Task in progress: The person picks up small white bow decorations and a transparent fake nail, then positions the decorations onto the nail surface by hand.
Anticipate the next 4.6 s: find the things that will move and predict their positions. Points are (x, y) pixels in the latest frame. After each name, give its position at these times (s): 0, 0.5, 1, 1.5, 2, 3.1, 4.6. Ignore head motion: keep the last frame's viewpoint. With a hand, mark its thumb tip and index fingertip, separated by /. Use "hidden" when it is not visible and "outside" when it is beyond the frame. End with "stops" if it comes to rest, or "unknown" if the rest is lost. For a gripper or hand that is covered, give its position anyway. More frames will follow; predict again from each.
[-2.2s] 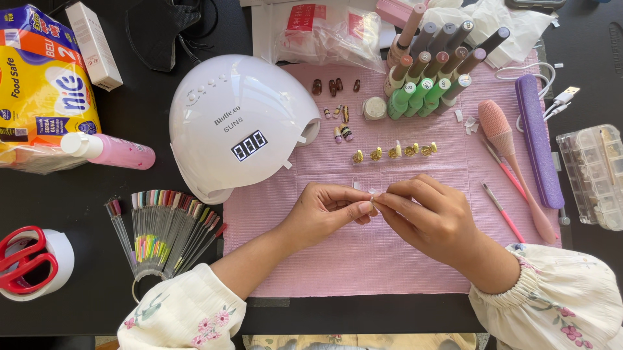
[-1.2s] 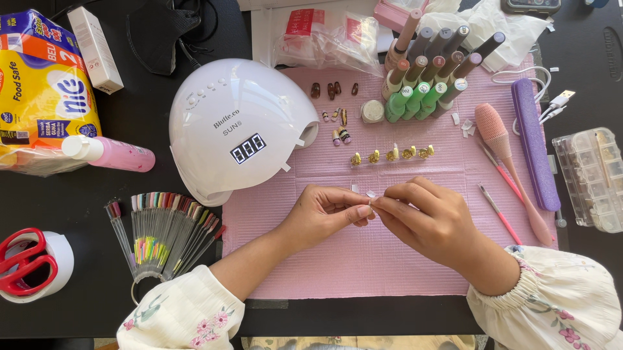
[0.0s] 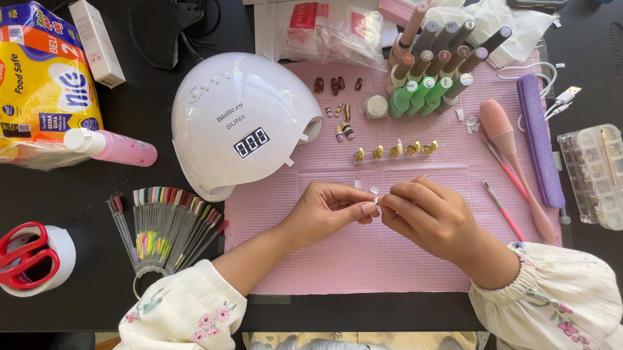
right hand: (389, 194)/(386, 206) (386, 196)/(383, 202) (386, 201)/(380, 203) (386, 197)/(383, 201) (386, 199)/(382, 203) (388, 197)/(382, 208) (379, 207)/(379, 196)

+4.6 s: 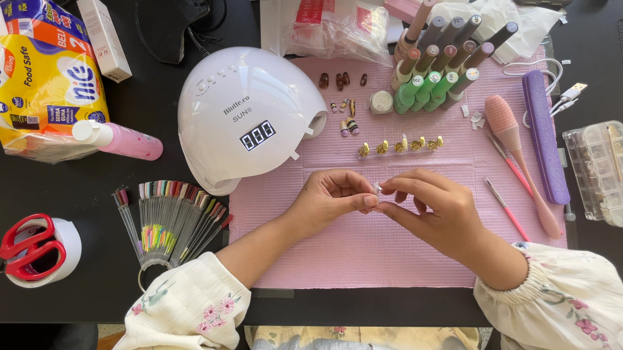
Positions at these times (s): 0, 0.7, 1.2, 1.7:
small white adhesive tab: (379, 190) (405, 160) (364, 138) (358, 143)
left hand: (375, 201)/(374, 191) (361, 178)/(362, 164) (356, 162)/(358, 143) (357, 153)/(357, 146)
right hand: (383, 202)/(383, 190) (422, 171)/(412, 159) (373, 138)/(369, 142) (366, 139)/(355, 142)

